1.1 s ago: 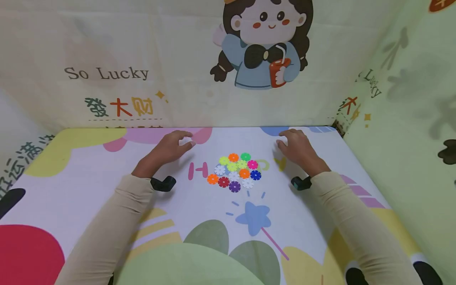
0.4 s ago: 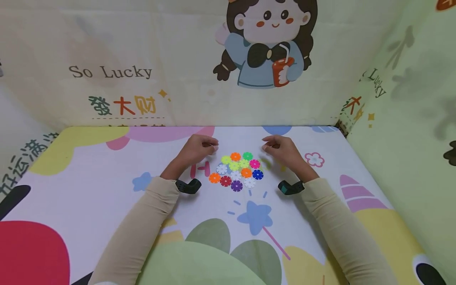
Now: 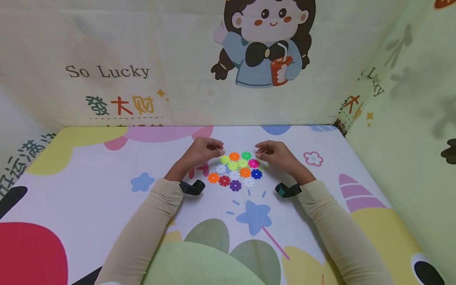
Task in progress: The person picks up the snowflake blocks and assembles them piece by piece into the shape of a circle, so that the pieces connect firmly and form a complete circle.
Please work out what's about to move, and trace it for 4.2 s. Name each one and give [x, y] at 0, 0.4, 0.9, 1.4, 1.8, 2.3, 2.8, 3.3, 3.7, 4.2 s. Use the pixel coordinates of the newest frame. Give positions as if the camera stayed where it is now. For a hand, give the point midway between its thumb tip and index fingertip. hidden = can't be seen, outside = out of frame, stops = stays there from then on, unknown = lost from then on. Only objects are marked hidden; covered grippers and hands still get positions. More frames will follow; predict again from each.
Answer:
pink snowflake block: [254, 164] [254, 164] [253, 163] [254, 162] [255, 161] [256, 162] [256, 161] [248, 157] [244, 158] [242, 160]
left hand: [223, 150] [226, 156] [227, 159] [226, 161] [224, 156] [223, 154] [223, 152] [229, 154] [232, 155] [234, 154]
right hand: [257, 152] [253, 160] [252, 163] [253, 164] [254, 163] [258, 161] [259, 161] [251, 158] [247, 159] [245, 160]

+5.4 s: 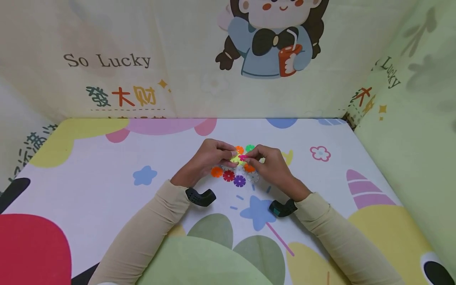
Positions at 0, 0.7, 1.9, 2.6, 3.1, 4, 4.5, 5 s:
yellow-green snowflake block: [236, 158] [238, 157] [234, 152] [235, 159] [235, 167] [239, 174] [239, 173] [237, 171]
pink snowflake block: [242, 158] [245, 154] [234, 144] [238, 149] [240, 159] [245, 162] stops
blue snowflake block: [261, 169] [261, 169] [260, 168] [262, 167] [260, 165] [254, 154] [250, 155] [249, 156]
left hand: [236, 151] [238, 152] [237, 145] [240, 151] [243, 159] [247, 166] stops
right hand: [246, 160] [248, 156] [261, 169] [262, 168] [260, 164] [256, 152] [254, 152] [252, 154]

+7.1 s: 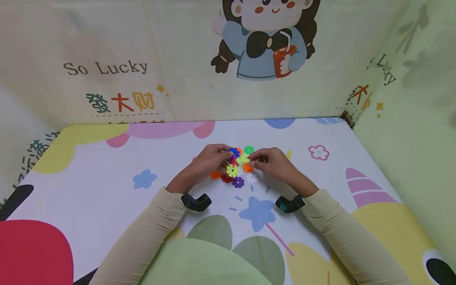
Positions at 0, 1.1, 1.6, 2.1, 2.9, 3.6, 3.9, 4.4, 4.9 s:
yellow-green snowflake block: [232, 170] [231, 186] [232, 191] [231, 191] [230, 192] [228, 195] [230, 193] [230, 191] [240, 189]
pink snowflake block: [234, 162] [230, 176] [231, 181] [232, 181] [230, 182] [231, 185] [231, 183] [230, 182] [236, 181]
blue snowflake block: [234, 153] [228, 168] [231, 172] [233, 173] [232, 174] [232, 176] [232, 174] stops
orange snowflake block: [248, 168] [249, 165] [248, 161] [243, 163] [239, 168] [237, 170] [239, 168] [236, 165] [231, 172]
left hand: [234, 153] [230, 172] [231, 175] [233, 177] [232, 177] [232, 181] [233, 179] [229, 173] [230, 177]
right hand: [251, 163] [250, 168] [250, 163] [244, 165] [240, 168] [241, 172] [240, 169] [249, 173] [249, 179]

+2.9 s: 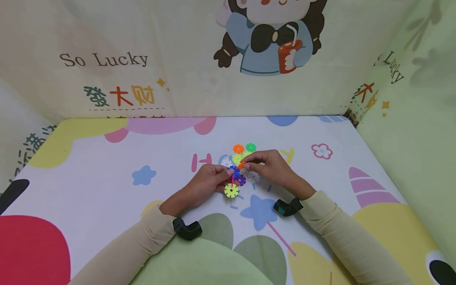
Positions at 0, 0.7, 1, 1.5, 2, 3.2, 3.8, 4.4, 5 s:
yellow-green snowflake block: [232, 190] [230, 193] [232, 192] [232, 190] [242, 188] [234, 202] [235, 202] [239, 204] [230, 204]
pink snowflake block: [232, 180] [233, 183] [233, 182] [232, 180] [238, 179] [232, 192] [232, 193] [234, 194] [228, 193]
blue snowflake block: [234, 172] [234, 174] [235, 172] [232, 171] [235, 170] [228, 184] [227, 188] [230, 187] [227, 184]
orange snowflake block: [242, 166] [240, 169] [242, 166] [239, 164] [233, 171] [231, 173] [231, 173] [235, 173] [235, 172]
white snowflake block: [254, 177] [254, 177] [254, 177] [254, 177] [254, 177] [253, 175] [255, 173] [252, 166] [250, 159]
right hand: [243, 166] [243, 170] [242, 168] [251, 171] [252, 178] [252, 177] [254, 176] [252, 165] [252, 157]

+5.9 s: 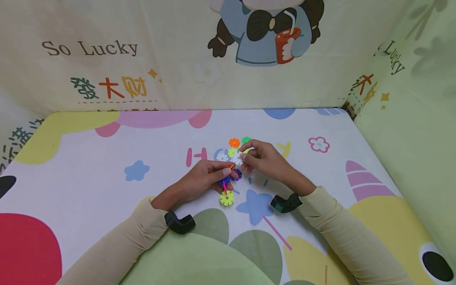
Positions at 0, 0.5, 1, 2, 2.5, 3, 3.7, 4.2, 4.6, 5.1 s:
yellow-green snowflake block: [227, 198] [226, 198] [225, 201] [226, 200] [215, 197] [212, 193] [224, 193] [227, 207] [236, 211] [238, 210]
pink snowflake block: [225, 188] [225, 188] [224, 190] [223, 189] [214, 187] [210, 182] [218, 185] [220, 197] [229, 202] [230, 202]
blue snowflake block: [224, 180] [224, 181] [223, 182] [224, 182] [214, 178] [212, 175] [213, 177] [215, 189] [222, 194] [223, 196]
orange snowflake block: [232, 167] [231, 168] [230, 170] [229, 171] [220, 171] [213, 168] [214, 169] [216, 178] [222, 183] [222, 185]
white snowflake block: [238, 159] [236, 162] [236, 164] [235, 165] [228, 163] [220, 160] [221, 160] [221, 168] [224, 173] [224, 174]
left hand: [233, 170] [234, 171] [233, 174] [233, 174] [223, 166] [218, 159] [216, 158] [219, 170] [224, 177] [226, 180]
right hand: [240, 155] [239, 160] [238, 162] [237, 163] [237, 159] [236, 171] [235, 177] [237, 173] [238, 169] [238, 167]

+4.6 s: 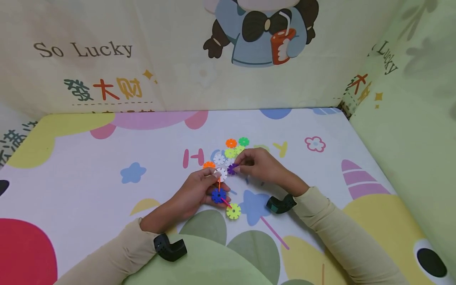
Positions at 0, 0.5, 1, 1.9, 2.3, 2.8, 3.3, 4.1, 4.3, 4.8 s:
yellow-green snowflake block: [234, 211] [235, 211] [234, 213] [228, 219] [228, 221] [229, 220] [233, 214] [238, 208] stops
pink snowflake block: [227, 203] [228, 203] [227, 204] [222, 209] [221, 212] [222, 211] [225, 207] stops
purple snowflake block: [232, 169] [231, 167] [230, 169] [230, 174] [230, 176] [229, 175] [226, 170] [218, 169] stops
left hand: [221, 178] [223, 181] [224, 181] [223, 185] [223, 188] [223, 186] [225, 181] [223, 173] stops
right hand: [235, 170] [235, 168] [232, 168] [231, 175] [232, 177] [230, 177] [231, 169] [242, 153] [244, 151] [240, 150]

